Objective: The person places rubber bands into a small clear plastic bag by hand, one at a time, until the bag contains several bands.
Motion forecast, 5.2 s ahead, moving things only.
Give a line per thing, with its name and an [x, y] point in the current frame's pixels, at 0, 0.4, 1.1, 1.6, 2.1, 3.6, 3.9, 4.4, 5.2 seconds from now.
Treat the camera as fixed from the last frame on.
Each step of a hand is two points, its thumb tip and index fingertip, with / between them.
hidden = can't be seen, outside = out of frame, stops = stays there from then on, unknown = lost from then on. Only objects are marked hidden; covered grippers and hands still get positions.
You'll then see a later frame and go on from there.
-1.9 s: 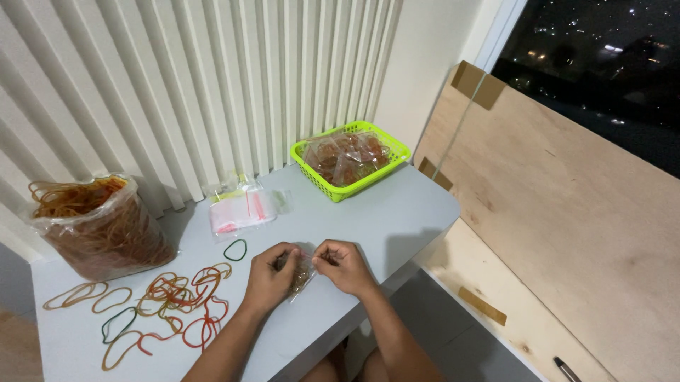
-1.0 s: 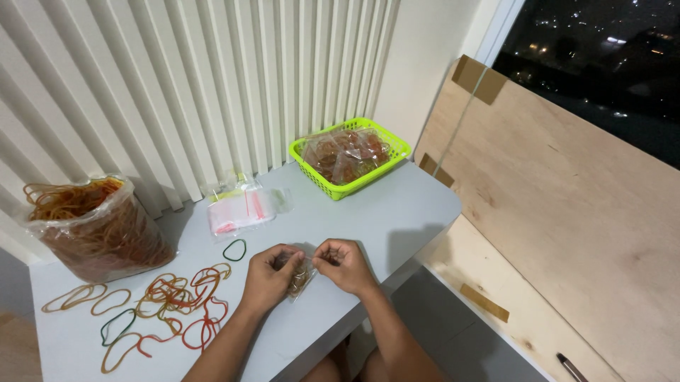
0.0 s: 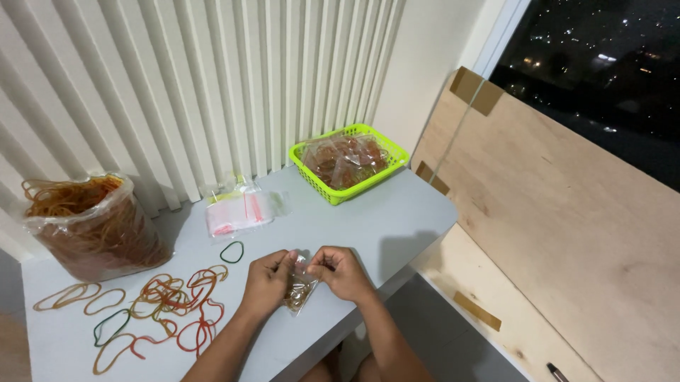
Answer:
clear plastic bag filled with rubber bands: [299, 286] [299, 280] [292, 262] [349, 164] [330, 159] stops
small clear zip bag: [269, 205] [269, 205] [269, 205] [269, 205] [269, 205] [284, 192] [291, 233] [305, 253] [302, 261]
left hand: [294, 253]/[301, 270] [294, 257]/[299, 259] [276, 243]/[281, 252] [292, 256]/[306, 247] [297, 260]/[309, 260] [287, 256]/[297, 245] [287, 251]/[280, 227] [300, 256]/[298, 264] [305, 261]/[306, 271]
right hand: [306, 268]/[314, 271] [308, 262]/[311, 271] [298, 275]/[298, 266] [362, 170]/[361, 170] [333, 148]/[333, 136] [304, 187]/[306, 185] [309, 222]/[310, 215] [321, 256]/[321, 245] [298, 279]/[304, 268]

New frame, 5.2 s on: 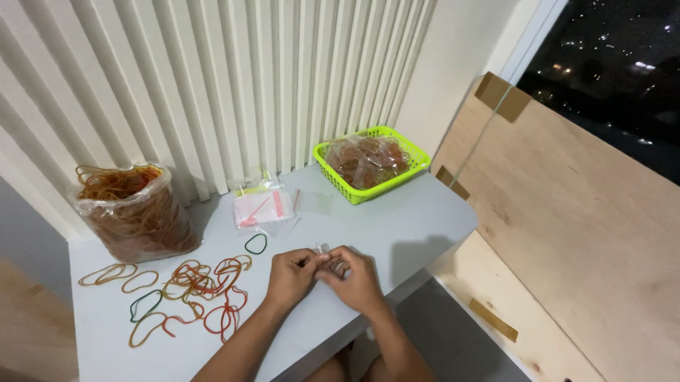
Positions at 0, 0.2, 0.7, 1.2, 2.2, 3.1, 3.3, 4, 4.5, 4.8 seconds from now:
small clear zip bag: [323, 256] [323, 257] [323, 244] [319, 255] [339, 249] [334, 267] [342, 260] [346, 276] stops
red rubber band bunch: [223, 316] [223, 316] [223, 316] [223, 316] [223, 316] [223, 316] [223, 316] [224, 323] [223, 327] [260, 277]
left hand: [325, 256]/[326, 266] [325, 253]/[324, 270] [322, 258]/[319, 260] [323, 258]/[320, 269] [343, 289]/[349, 250] [343, 279]/[340, 245] [340, 279]/[340, 247] [350, 278]/[353, 255] [346, 278]/[354, 252] [340, 279]/[345, 264]
right hand: [319, 273]/[325, 263] [325, 265]/[326, 262] [319, 270]/[326, 257] [330, 258]/[328, 258] [342, 264]/[347, 268] [347, 261]/[341, 246] [344, 244]/[339, 229] [233, 303]/[239, 299] [233, 308]/[231, 306] [261, 268]/[256, 256]

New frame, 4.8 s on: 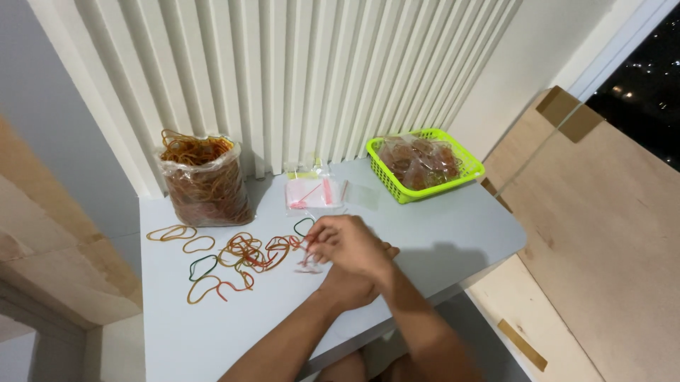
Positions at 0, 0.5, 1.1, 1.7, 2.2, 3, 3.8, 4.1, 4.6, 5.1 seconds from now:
small clear zip bag: [389, 273] [386, 274] [388, 270] [390, 265] [389, 268] [388, 274] [377, 285] [383, 279] [387, 273] [392, 266]
red rubber band bunch: [309, 260] [316, 251] [296, 284] [284, 271] [290, 272] [416, 224] stops
small yellow rubber band: [293, 242] [293, 242] [293, 242] [293, 242] [293, 242] [293, 242] [302, 217] [374, 220] [414, 251] [414, 251]
green rubber band: [304, 226] [304, 226] [304, 226] [304, 226] [304, 226] [304, 226] [304, 226] [304, 226] [304, 226] [276, 256]
left hand: [383, 275]/[388, 261] [379, 274]/[378, 266] [378, 276]/[375, 266] [363, 291]/[361, 276] [383, 280]/[381, 262] [391, 287]/[394, 256] [382, 285]/[376, 278] [386, 290]/[394, 261] [382, 287]/[377, 281] [389, 285]/[385, 276]
right hand: [310, 251]/[306, 239] [318, 239]/[320, 231] [308, 243]/[309, 251] [288, 252]/[285, 251] [296, 262]/[294, 261] [366, 209]/[364, 200] [315, 220]/[314, 222] [386, 215]/[386, 218] [312, 231]/[297, 223] [274, 248]/[271, 246]

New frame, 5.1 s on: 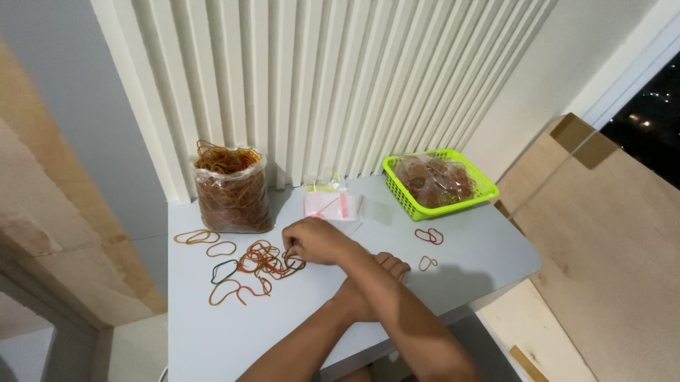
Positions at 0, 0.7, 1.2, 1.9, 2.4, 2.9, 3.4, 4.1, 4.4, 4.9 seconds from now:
small clear zip bag: [405, 277] [399, 284] [395, 290] [399, 290] [401, 280] [403, 283] [399, 290] stops
green rubber band: [294, 260] [298, 239] [427, 242] [435, 241] stops
left hand: [402, 295]/[398, 286] [396, 296]/[398, 284] [398, 302]/[407, 270] [400, 302]/[410, 267] [409, 276]/[410, 268] [410, 286]/[408, 266] [400, 301]/[409, 266] stops
right hand: [292, 253]/[289, 250] [295, 232]/[302, 230] [421, 236]/[436, 219] [250, 251]/[250, 249] [257, 239]/[252, 234] [267, 250]/[258, 242] [251, 253]/[251, 251] [226, 288]/[222, 282] [223, 302]/[212, 295] [226, 294]/[228, 289]

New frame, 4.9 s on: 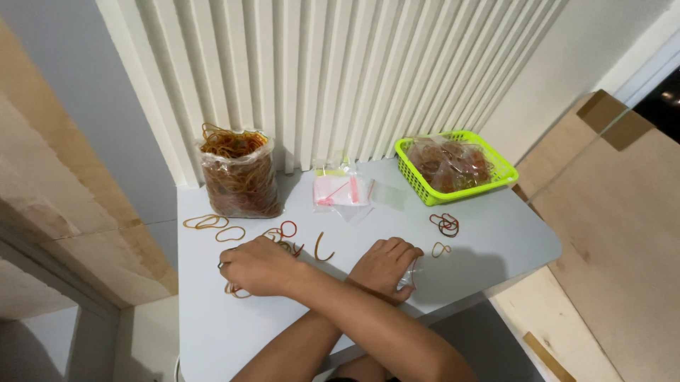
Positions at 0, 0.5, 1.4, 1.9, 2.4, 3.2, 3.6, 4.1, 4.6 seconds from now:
small clear zip bag: [408, 276] [408, 275] [408, 263] [404, 261] [403, 261] [407, 257] [407, 258] [407, 258] [407, 252]
red rubber band: [229, 284] [222, 255] [455, 235] stops
left hand: [411, 288]/[419, 254] [409, 288]/[419, 252] [407, 282]/[415, 242] [414, 275]/[415, 242] [415, 278]/[417, 239] [408, 271]/[412, 235] [413, 275]/[416, 242] [413, 276]/[415, 241] [411, 269]/[413, 233]
right hand: [235, 280]/[237, 275] [225, 257]/[228, 251] [454, 232]/[466, 214] [413, 254]/[410, 254] [408, 254]/[411, 254] [440, 222]/[437, 217] [459, 208]/[453, 210] [472, 193]/[473, 188] [452, 218]/[446, 211]

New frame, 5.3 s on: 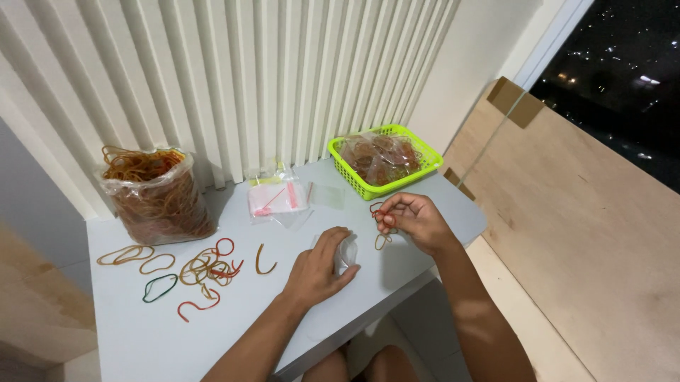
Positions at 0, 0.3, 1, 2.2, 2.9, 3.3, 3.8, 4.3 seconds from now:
small clear zip bag: [345, 253] [345, 248] [340, 235] [348, 252] [346, 254] [343, 254] [336, 240] [339, 236]
red rubber band: [385, 226] [362, 237] hidden hidden hidden hidden hidden hidden
red rubber band: hidden hidden [391, 228] [389, 228] [400, 216] [350, 257] [346, 251] [343, 244]
left hand: [354, 269]/[350, 233] [352, 265]/[345, 231] [350, 265]/[361, 233] [351, 266]/[351, 237] [350, 266]/[349, 237] [349, 266]/[347, 236] [349, 266]/[351, 240] [338, 254]/[339, 236]
right hand: [383, 219]/[380, 209] [367, 234]/[365, 228] [344, 250]/[342, 241] [387, 219]/[382, 215] [395, 209]/[393, 205] [352, 248]/[348, 240] [346, 256]/[349, 251] [345, 249]/[349, 239]

